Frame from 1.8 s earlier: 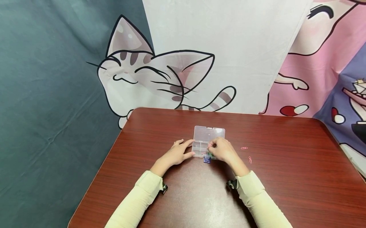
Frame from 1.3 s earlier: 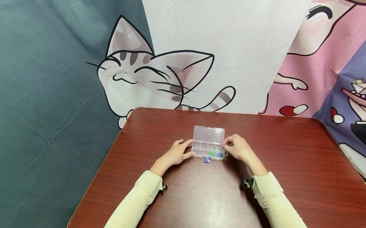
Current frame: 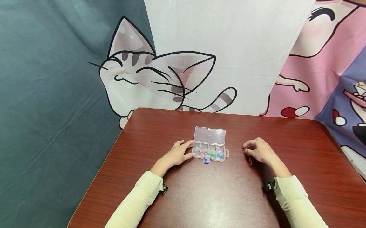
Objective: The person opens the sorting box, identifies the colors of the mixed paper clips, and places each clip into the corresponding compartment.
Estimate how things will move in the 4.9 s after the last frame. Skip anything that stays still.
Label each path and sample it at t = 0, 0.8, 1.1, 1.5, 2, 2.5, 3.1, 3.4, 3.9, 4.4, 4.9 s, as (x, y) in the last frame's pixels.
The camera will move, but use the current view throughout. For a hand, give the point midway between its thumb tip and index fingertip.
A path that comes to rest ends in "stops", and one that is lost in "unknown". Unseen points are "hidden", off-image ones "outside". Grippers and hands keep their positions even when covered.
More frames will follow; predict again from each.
pink paper clip: (244, 149) (244, 149) (244, 149) (244, 149) (242, 150) (238, 149) (234, 149) (231, 150) (227, 149) (220, 148) (214, 149)
right hand: (245, 150) (245, 152) (246, 152) (245, 152) (244, 152) (241, 152) (236, 151) (234, 151) (228, 151) (221, 150) (216, 150)

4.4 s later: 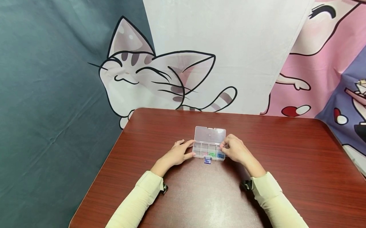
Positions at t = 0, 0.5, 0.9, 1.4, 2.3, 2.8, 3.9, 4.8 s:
pink paper clip: (220, 148) (214, 148) (211, 149) (207, 149) (204, 151) hidden hidden hidden
right hand: (221, 149) (216, 150) (212, 151) (208, 151) (204, 153) (204, 153) (223, 147) (248, 153)

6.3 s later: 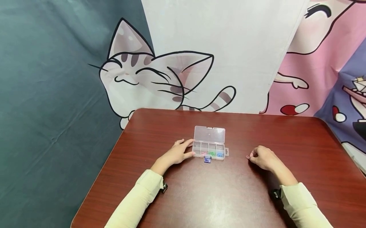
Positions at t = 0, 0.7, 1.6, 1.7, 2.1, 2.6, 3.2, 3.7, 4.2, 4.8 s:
pink paper clip: (248, 158) (236, 150) (224, 145) (222, 146) (215, 146) (208, 147) (203, 150) (203, 151) hidden hidden
right hand: (251, 160) (239, 153) (225, 149) (223, 149) (216, 149) (209, 151) (205, 152) (204, 153) (204, 151) (208, 146)

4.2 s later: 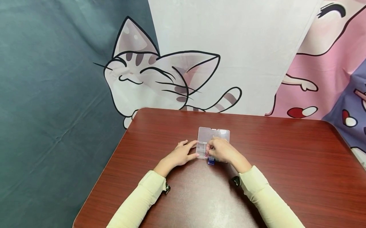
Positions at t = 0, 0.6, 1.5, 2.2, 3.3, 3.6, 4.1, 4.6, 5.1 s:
right hand: (208, 153) (213, 148) (227, 133) (229, 131) (231, 134) (230, 135) (229, 141) (227, 148) (227, 152)

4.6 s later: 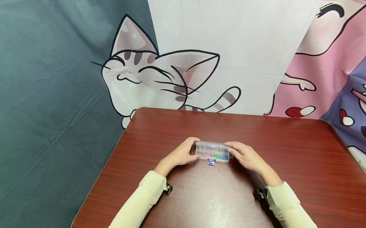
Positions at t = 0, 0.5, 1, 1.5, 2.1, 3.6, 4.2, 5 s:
right hand: (227, 148) (227, 151) (227, 156) (225, 158) (224, 159) (223, 152) (216, 153) (216, 149)

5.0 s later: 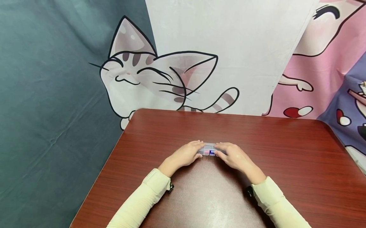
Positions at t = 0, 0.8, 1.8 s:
right hand: (214, 150) (214, 150) (220, 157)

